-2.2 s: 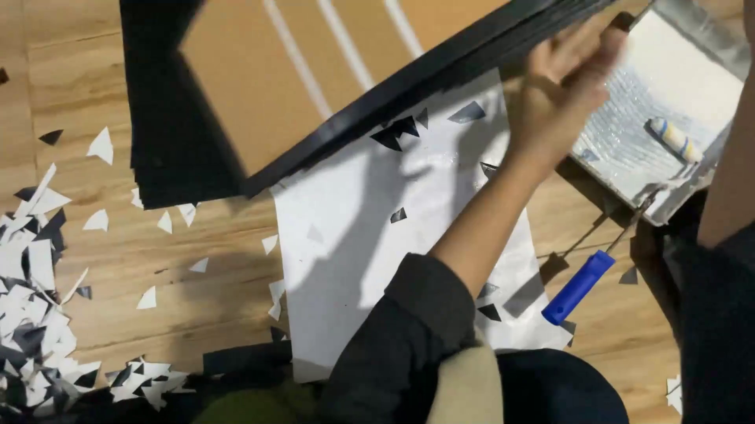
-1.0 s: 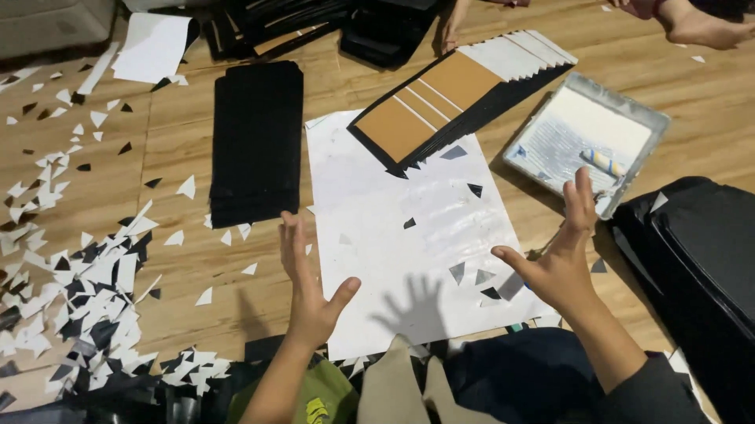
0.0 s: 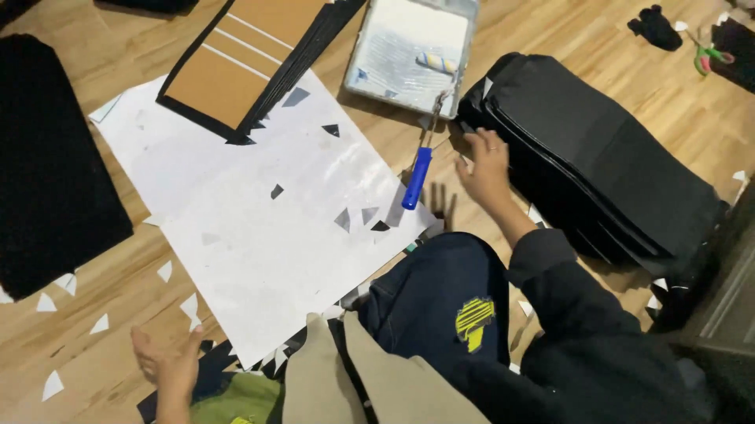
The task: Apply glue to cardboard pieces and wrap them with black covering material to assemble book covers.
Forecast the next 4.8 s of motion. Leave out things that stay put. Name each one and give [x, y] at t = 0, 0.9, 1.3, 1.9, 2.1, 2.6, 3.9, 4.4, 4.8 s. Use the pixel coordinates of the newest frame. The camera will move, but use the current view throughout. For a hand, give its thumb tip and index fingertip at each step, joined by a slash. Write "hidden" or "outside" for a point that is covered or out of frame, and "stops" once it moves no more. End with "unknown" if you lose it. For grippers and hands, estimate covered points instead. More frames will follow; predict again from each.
stack of cardboard covers with white flaps: [596, 147] [603, 144] [549, 127] [401, 223] outside [165, 371] [210, 290] [173, 279] [211, 273]
left hand: [201, 329]/[132, 332] [212, 329]/[161, 324] [207, 325]/[158, 315] [394, 223]/[409, 219] [178, 312]/[172, 277] [139, 382]/[94, 358] [143, 368]/[99, 383] [96, 368]/[71, 377] [112, 354]/[97, 358]
right hand: [458, 158]/[466, 136] [569, 179]/[573, 148] [572, 191]/[573, 152] [445, 185]/[408, 155] [354, 237]/[321, 226] [276, 299]/[244, 270] [351, 241]/[352, 217] [334, 209]/[338, 188] [324, 212]/[337, 195]

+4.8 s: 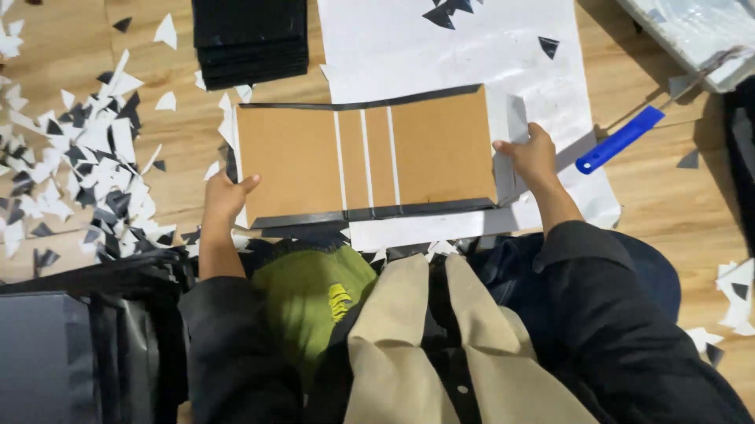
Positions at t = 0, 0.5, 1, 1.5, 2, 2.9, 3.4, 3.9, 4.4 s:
left hand: [260, 179]/[249, 176] [265, 197]/[237, 181] [371, 220]/[369, 183] [371, 216]/[366, 181] [365, 217]/[356, 184] [369, 220]/[360, 187] [366, 218]/[357, 186] [356, 213]/[345, 186] [353, 211]/[343, 186]
right hand: [495, 144]/[517, 131] [490, 152]/[503, 128] [476, 176]/[486, 171] [477, 171]/[479, 168] [464, 179]/[467, 172] [483, 170]/[490, 161] [476, 167]/[484, 158] [464, 170]/[471, 161] [471, 162]/[485, 153]

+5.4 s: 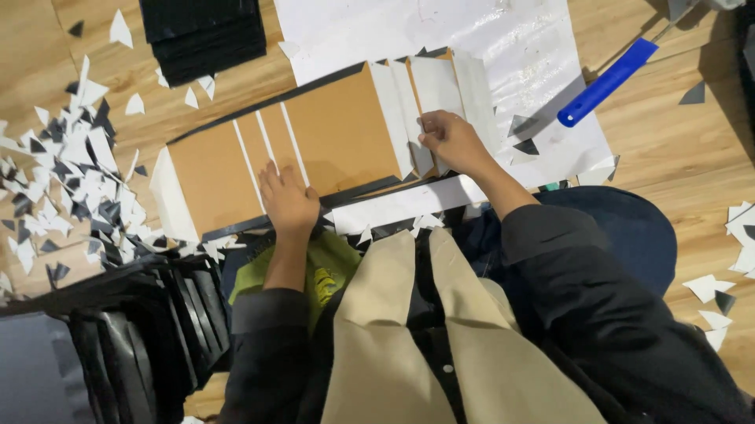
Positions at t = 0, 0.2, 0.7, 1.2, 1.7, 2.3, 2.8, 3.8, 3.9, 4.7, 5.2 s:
left hand: [311, 192]/[292, 170] [349, 176]/[339, 145] [425, 147]/[428, 112] [417, 137]/[415, 111] [408, 143]/[410, 108] [424, 139]/[414, 136] [430, 131]/[419, 115] [429, 127]/[424, 95] [428, 128]/[423, 96] [469, 117]/[444, 82] [458, 119]/[434, 85]
right hand: [424, 137]/[428, 118] [455, 119]/[465, 107] [442, 122]/[439, 122] [455, 128]/[447, 123] [450, 126]/[454, 115] [446, 124]/[450, 121] [450, 123]/[451, 123] [445, 123]/[450, 122] [445, 124]/[449, 122] [489, 108]/[490, 107] [486, 108]/[488, 107]

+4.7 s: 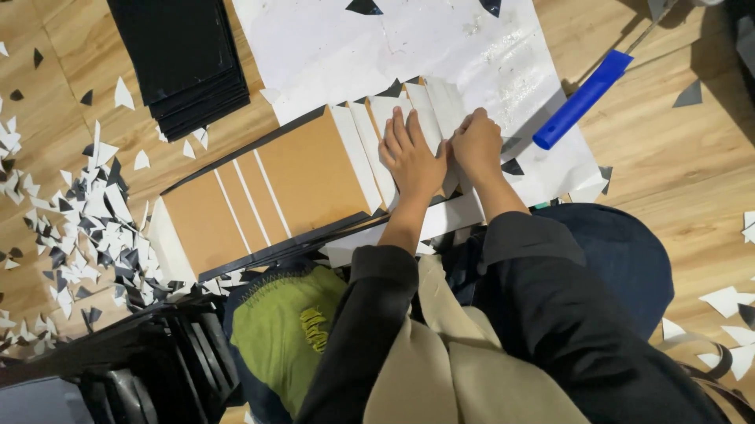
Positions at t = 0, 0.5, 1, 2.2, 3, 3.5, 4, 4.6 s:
stack of cardboard covers with white flaps: [309, 179] [305, 183] [304, 185] [302, 184] [296, 187] [296, 184] [290, 185] [277, 196]
left hand: [445, 142]/[414, 112] [434, 146]/[404, 116] [424, 152]/[397, 121] [425, 155]/[392, 117] [418, 145]/[379, 119] [406, 146]/[367, 119] [319, 218]/[278, 172] [314, 238]/[279, 193]
right hand: [466, 131]/[467, 129] [463, 131]/[466, 129] [461, 135]/[473, 118] [434, 108]/[436, 119] [447, 133]/[451, 116] [444, 133]/[448, 125] [430, 144]/[443, 115] [462, 131]/[453, 108]

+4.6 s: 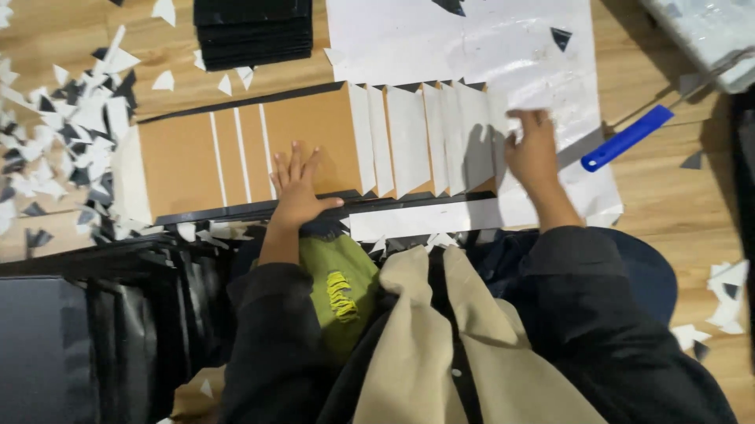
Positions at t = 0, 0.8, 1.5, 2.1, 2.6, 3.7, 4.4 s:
stack of cardboard covers with white flaps: [313, 153] [292, 153] stops
glue roller with blue handle: [670, 106] outside outside [739, 54] hidden [485, 96] [567, 73]
left hand: [343, 204]/[318, 150] [344, 199]/[315, 145] [344, 200]/[314, 147] [341, 182]/[314, 146] [343, 181]/[317, 145] [329, 178]/[317, 147] [330, 178]/[318, 148]
right hand: [517, 136]/[515, 113] [725, 84]/[751, 65] [724, 49]/[738, 29] [672, 115]/[682, 96] unknown

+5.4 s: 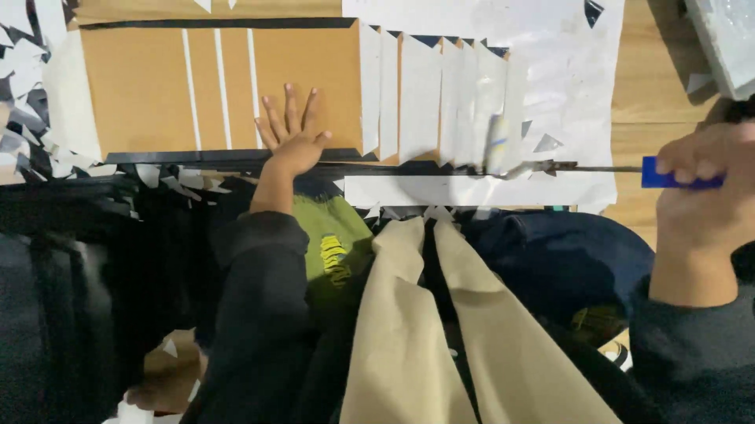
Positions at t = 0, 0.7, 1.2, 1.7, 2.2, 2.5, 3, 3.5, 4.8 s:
glue roller with blue handle: [608, 168] [651, 181] [640, 145] [630, 112] [632, 94] [634, 75] [625, 88] [585, 140] [667, 106]
right hand: [722, 132]/[709, 161] outside unknown

